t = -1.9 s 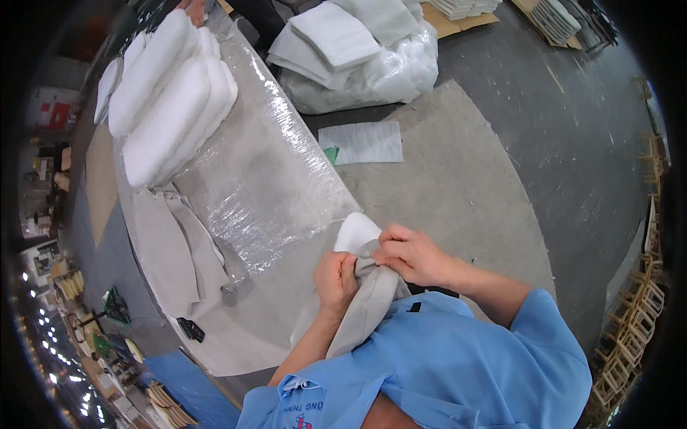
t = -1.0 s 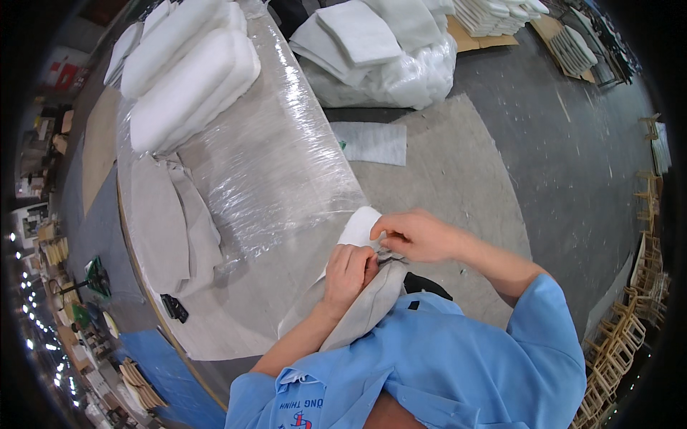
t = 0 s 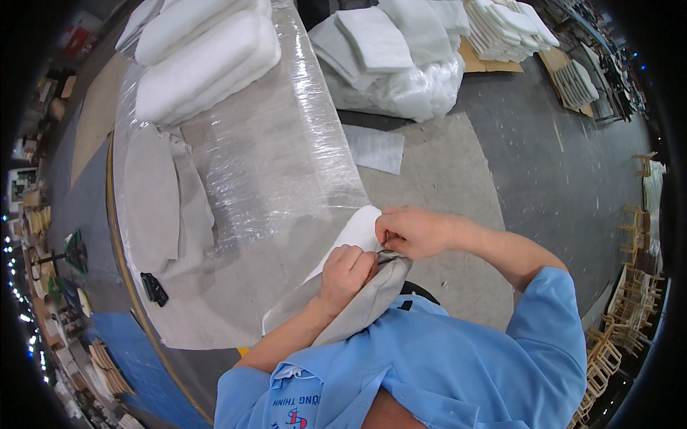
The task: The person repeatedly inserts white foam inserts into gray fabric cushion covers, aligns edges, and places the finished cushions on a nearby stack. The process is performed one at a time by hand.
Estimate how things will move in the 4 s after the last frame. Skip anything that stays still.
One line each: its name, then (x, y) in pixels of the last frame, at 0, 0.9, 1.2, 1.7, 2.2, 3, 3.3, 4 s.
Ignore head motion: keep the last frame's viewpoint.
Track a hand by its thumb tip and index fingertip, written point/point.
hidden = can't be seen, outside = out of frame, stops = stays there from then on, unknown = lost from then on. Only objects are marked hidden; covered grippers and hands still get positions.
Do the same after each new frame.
gray fabric cushion cover: (363, 302) (356, 293) (363, 283) (364, 279) (316, 258) (332, 272) (360, 272) (352, 269)
white foam-padded cushion insert: (335, 263) (351, 281) (359, 272) (361, 272) (321, 255) (334, 267) (360, 268) (353, 265)
left hand: (376, 262)/(373, 261) (366, 237)/(365, 233) (373, 228)/(370, 227) (371, 223)/(363, 226) (339, 219)/(341, 225) (345, 218)/(351, 224) (354, 214)/(353, 221) (348, 211)/(348, 226)
right hand: (393, 245)/(387, 241) (371, 233)/(372, 228) (375, 223)/(378, 218) (374, 219)/(378, 218) (337, 197)/(339, 200) (393, 194)/(379, 204) (391, 204)/(380, 213) (390, 222)/(384, 222)

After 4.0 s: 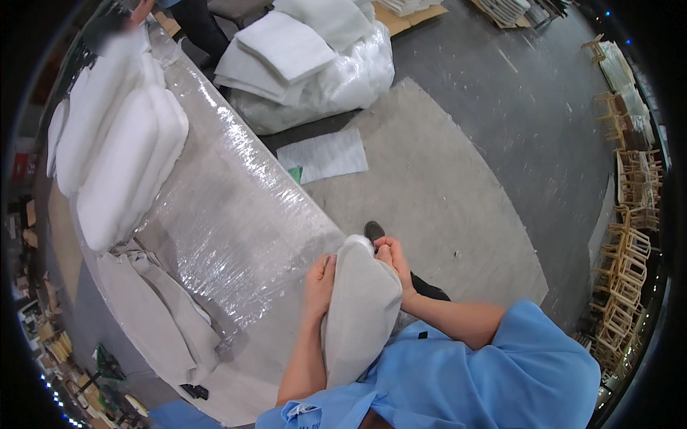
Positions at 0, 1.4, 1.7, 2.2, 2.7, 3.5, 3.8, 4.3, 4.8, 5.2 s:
gray fabric cushion cover: (360, 311) (359, 316) (363, 316) (393, 309) (392, 314) (361, 317) (359, 315) (373, 312) (371, 316) (355, 323)
left hand: (331, 256)/(337, 268) (334, 262)/(339, 271) (337, 256)/(334, 260) (381, 239)/(371, 247) (373, 245)/(367, 248) (358, 272)/(365, 260) (351, 256)/(364, 245) (371, 264)/(371, 241) (359, 266)/(344, 243) (337, 309)/(331, 297)
right hand: (379, 247)/(373, 248) (380, 261)/(377, 255) (354, 242)/(353, 244) (389, 232)/(389, 237) (371, 252)/(373, 257) (357, 264)/(356, 268) (386, 237)/(375, 239) (393, 212)/(373, 205) (385, 230)/(360, 249) (357, 218)/(344, 248)

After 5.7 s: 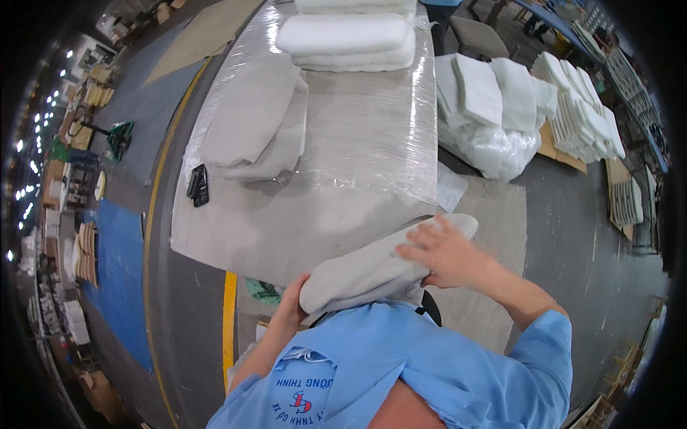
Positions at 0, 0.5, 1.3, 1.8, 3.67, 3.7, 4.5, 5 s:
gray fabric cushion cover: (376, 268) (422, 170) (378, 246) (386, 252) (386, 272) (385, 272) (396, 272) (372, 266)
left hand: (307, 273)/(319, 274) (383, 159)/(370, 162) (408, 225)/(407, 214) (446, 266)/(435, 250) (427, 253)/(418, 251) (427, 253)/(418, 252) (378, 252)/(365, 237) (350, 223)/(345, 222)
right hand: (425, 273)/(408, 248) (422, 224)/(434, 204) (412, 252)/(425, 257) (421, 260)/(412, 261) (417, 254)/(412, 251) (416, 254)/(411, 251) (471, 236)/(454, 252) (401, 238)/(415, 240)

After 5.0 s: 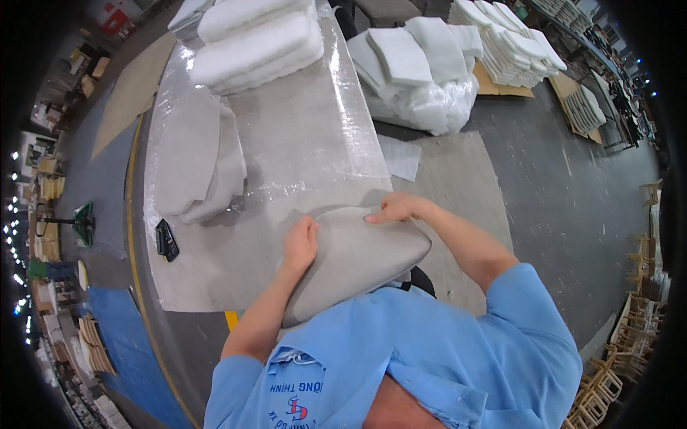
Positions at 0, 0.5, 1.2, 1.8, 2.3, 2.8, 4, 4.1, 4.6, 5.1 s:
gray fabric cushion cover: (352, 257) (354, 262) (356, 250) (379, 231) (378, 237) (389, 248) (399, 223) (400, 227) (415, 199) (431, 206)
left hand: (315, 224)/(311, 225) (317, 224)/(316, 226) (325, 233)/(312, 239) (383, 207)/(385, 216) (383, 200)/(371, 200) (401, 197)/(386, 205) (373, 191)/(369, 201) (372, 194)/(367, 203) (393, 172)/(381, 182) (388, 198)/(384, 198)
right hand: (371, 221)/(386, 219) (362, 208)/(371, 209) (364, 202)/(368, 199) (456, 194)/(436, 188) (426, 215)/(406, 207) (409, 217)/(400, 219) (409, 201)/(399, 203) (407, 204)/(398, 205) (417, 186)/(412, 186) (413, 190)/(411, 191)

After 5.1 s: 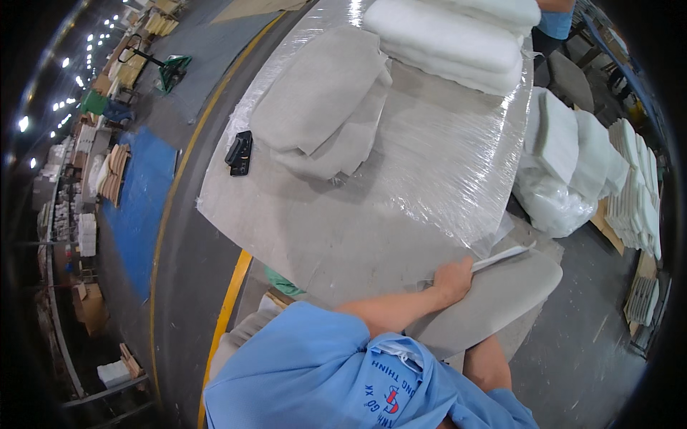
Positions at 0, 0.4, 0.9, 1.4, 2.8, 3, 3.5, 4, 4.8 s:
gray fabric cushion cover: (492, 302) (495, 295) (471, 290) (477, 288) (435, 283) (441, 300) (447, 317) (445, 313) (425, 313)
left hand: (469, 271)/(465, 267) (471, 266)/(462, 258) (445, 274)/(433, 274) (439, 273)/(431, 263) (462, 273)/(453, 282) (462, 278)/(460, 264) (485, 280)/(467, 276) (487, 282)/(469, 275) (405, 255)/(391, 254)
right hand: (489, 274)/(486, 271) (483, 276)/(483, 272) (462, 276)/(464, 274) (512, 306)/(541, 285) (487, 300)/(480, 294) (484, 299)/(481, 293) (476, 294)/(466, 286) (488, 291)/(479, 283) (464, 291)/(477, 291)

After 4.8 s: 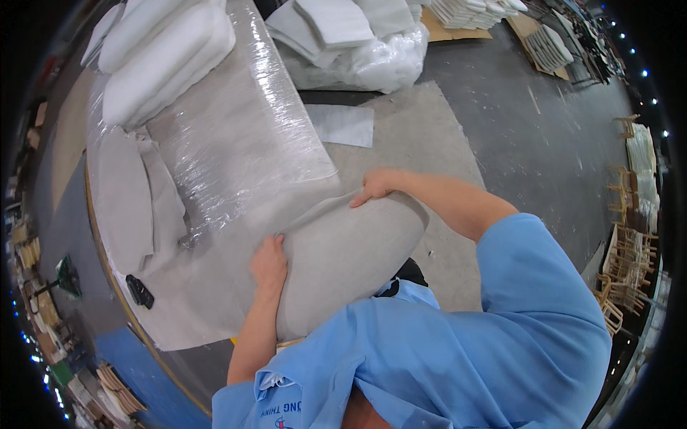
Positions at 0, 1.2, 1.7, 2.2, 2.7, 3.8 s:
gray fabric cushion cover: (346, 255) (343, 258) (333, 229) (289, 221) (302, 228) (256, 231)
white foam-padded cushion insert: hidden hidden hidden (280, 206) (302, 228) (249, 233)
left hand: (281, 237)/(275, 246) (266, 269)/(260, 276) (266, 248)/(268, 256) (186, 248)/(198, 233) (211, 277)/(215, 256) (168, 153)/(187, 139)
right hand: (353, 210)/(371, 194) (366, 201)/(387, 197) (362, 173)/(373, 183) (410, 143)/(388, 136) (430, 152)/(396, 149) (310, 234)/(307, 248)

